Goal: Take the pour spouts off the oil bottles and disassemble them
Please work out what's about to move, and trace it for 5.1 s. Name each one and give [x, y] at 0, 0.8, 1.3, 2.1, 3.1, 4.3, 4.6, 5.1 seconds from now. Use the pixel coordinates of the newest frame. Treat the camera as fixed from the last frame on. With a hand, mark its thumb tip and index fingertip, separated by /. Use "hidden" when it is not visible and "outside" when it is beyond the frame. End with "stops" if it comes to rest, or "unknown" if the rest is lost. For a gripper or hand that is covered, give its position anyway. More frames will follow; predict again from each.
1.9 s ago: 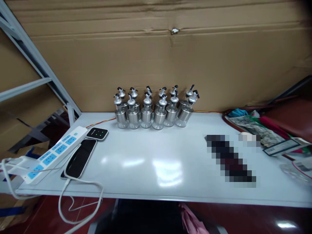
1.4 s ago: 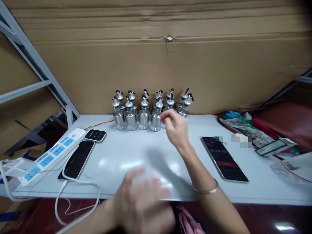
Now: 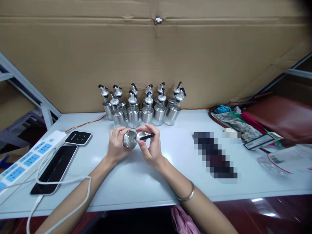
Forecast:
glass oil bottle with steel sleeve: [129, 139] [130, 138] [133, 138] [135, 140] [139, 147] [105, 120] stops
silver pour spout: [142, 137] [143, 133] [148, 128] [149, 129] [162, 125] [163, 121] stops
black spout lever: [147, 136] [150, 130] [154, 124] [153, 123] [167, 117] stops
black ribbed rubber stopper: hidden hidden hidden [143, 134] [157, 130] [156, 127] stops
left hand: [133, 140]/[131, 129] [135, 140]/[132, 129] [132, 142]/[134, 129] [137, 144]/[136, 131] [139, 148]/[141, 137] [110, 127]/[95, 117] [109, 128]/[96, 117] [117, 133]/[101, 116]
right hand: [138, 142]/[144, 125] [139, 138]/[142, 121] [143, 132]/[143, 125] [144, 134]/[143, 129] [162, 126]/[154, 124] [161, 122]/[156, 123] stops

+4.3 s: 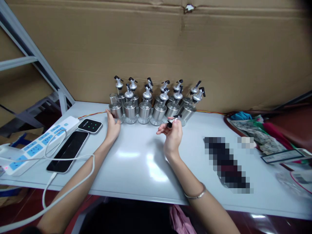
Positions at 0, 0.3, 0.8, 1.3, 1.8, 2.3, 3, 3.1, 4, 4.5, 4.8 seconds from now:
silver pour spout: [174, 120] [174, 120] [173, 120] [170, 124] [149, 129] [143, 133] [143, 135] [142, 135] [142, 135] [143, 137] [143, 138]
black spout lever: [178, 116] [178, 116] [176, 117] [162, 122] [150, 126] [148, 128] [145, 132] [144, 132] [144, 133] [146, 136] [146, 137]
black ribbed rubber stopper: [170, 125] [170, 124] [170, 124] [168, 125] [144, 132] [141, 136] hidden hidden hidden hidden hidden
left hand: [120, 119]/[106, 108] [119, 120]/[107, 108] [127, 125]/[114, 107] [136, 131]/[139, 116] [147, 136]/[148, 130] [142, 138]/[143, 136] [144, 140]/[146, 129] [143, 139]/[146, 128] [141, 139]/[142, 137] [141, 142]/[141, 141] [141, 142]/[140, 142]
right hand: [176, 120]/[169, 120] [177, 119]/[170, 120] [175, 119]/[169, 121] [171, 119]/[167, 123] [146, 130]/[148, 125] [143, 134]/[143, 128] [144, 138]/[143, 129] [143, 139]/[143, 130] [143, 138]/[144, 131] [143, 140]/[145, 139] [143, 140]/[146, 141]

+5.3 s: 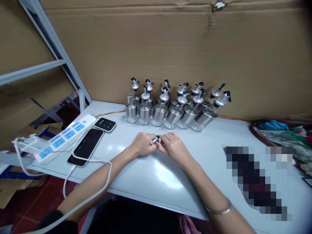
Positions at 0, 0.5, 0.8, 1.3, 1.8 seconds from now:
black spout lever: [159, 140] [184, 168] [185, 168] [171, 144] [168, 139]
left hand: [154, 144]/[152, 146] [153, 143]/[152, 144] [153, 145]/[153, 145] [157, 141]/[157, 137] [160, 140]/[161, 139]
right hand: [158, 140]/[158, 141] [168, 136]/[167, 138] [179, 163]/[184, 164] [177, 140]/[174, 141] [172, 142]/[166, 138]

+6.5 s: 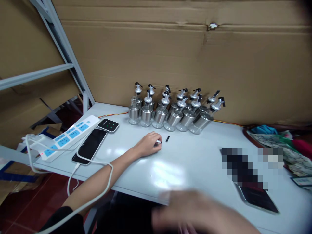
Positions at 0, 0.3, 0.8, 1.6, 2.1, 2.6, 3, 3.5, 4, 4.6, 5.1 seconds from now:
silver pour spout: [158, 142] [159, 141] [159, 143] [161, 144] [161, 147] [162, 143] [162, 140] [162, 137] [162, 139] [159, 142] [155, 147]
small black spout cap: [160, 142] [162, 140] [163, 142] [165, 146] [165, 148] [168, 147] stops
black ribbed rubber stopper: hidden hidden hidden hidden hidden hidden [157, 138] [167, 138] [168, 139] [165, 143] [161, 149]
left hand: [159, 144]/[161, 144] [160, 143]/[162, 142] [163, 144]/[162, 145] [165, 147]/[164, 147] [164, 150]/[164, 149] [161, 146]/[164, 144] [164, 141]/[161, 139] [162, 137]/[164, 133] [166, 144]/[167, 136] [166, 151]/[163, 142] [160, 157]/[158, 147]

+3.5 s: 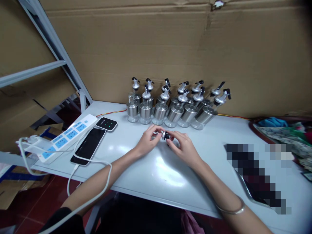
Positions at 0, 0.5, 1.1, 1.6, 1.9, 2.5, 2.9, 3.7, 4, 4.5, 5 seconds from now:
silver pour spout: [162, 135] [162, 137] [159, 140] [155, 146] [153, 146] [159, 135] [164, 140] [162, 138] [160, 138] [157, 138] [156, 138]
black ribbed rubber stopper: [167, 135] [169, 137] [166, 141] [162, 148] [159, 150] [166, 135] [167, 136] [169, 138] [167, 139] [164, 139] [165, 142]
left hand: [162, 135]/[164, 131] [166, 142]/[167, 133] [167, 149]/[164, 140] [160, 156]/[158, 145] [158, 160]/[156, 147] [167, 143]/[164, 133] [171, 147]/[166, 135] [168, 147]/[165, 136] [166, 146]/[164, 138] [164, 143]/[162, 140] [159, 136]/[156, 140]
right hand: [167, 140]/[164, 134] [168, 139]/[165, 136] [165, 144]/[166, 144] [161, 152]/[161, 150] [161, 155]/[158, 154] [169, 136]/[169, 134] [167, 136]/[168, 141] [167, 139]/[167, 140] [166, 141]/[166, 141] [165, 144]/[163, 142] [170, 143]/[167, 146]

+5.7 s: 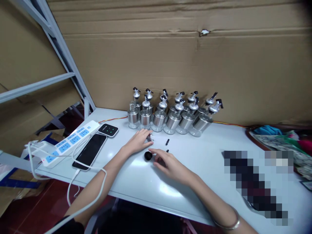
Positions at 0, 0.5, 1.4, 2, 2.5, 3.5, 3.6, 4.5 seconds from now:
glass oil bottle with steel sleeve and spout: [145, 119] [145, 119] [145, 119] [148, 118] [147, 119] [150, 134] stops
left hand: [152, 143]/[154, 133] [153, 141]/[154, 132] [149, 136]/[150, 127] [149, 108]/[141, 96] [150, 106]/[147, 103] [186, 145]/[180, 137] [186, 150]/[178, 141] [181, 151]/[169, 143]
right hand: [155, 163]/[148, 153] [167, 151]/[162, 149] [171, 148]/[164, 144] [173, 143]/[167, 136] [175, 142]/[169, 134] [184, 145]/[200, 132] [188, 146]/[188, 135] [186, 135]/[184, 134]

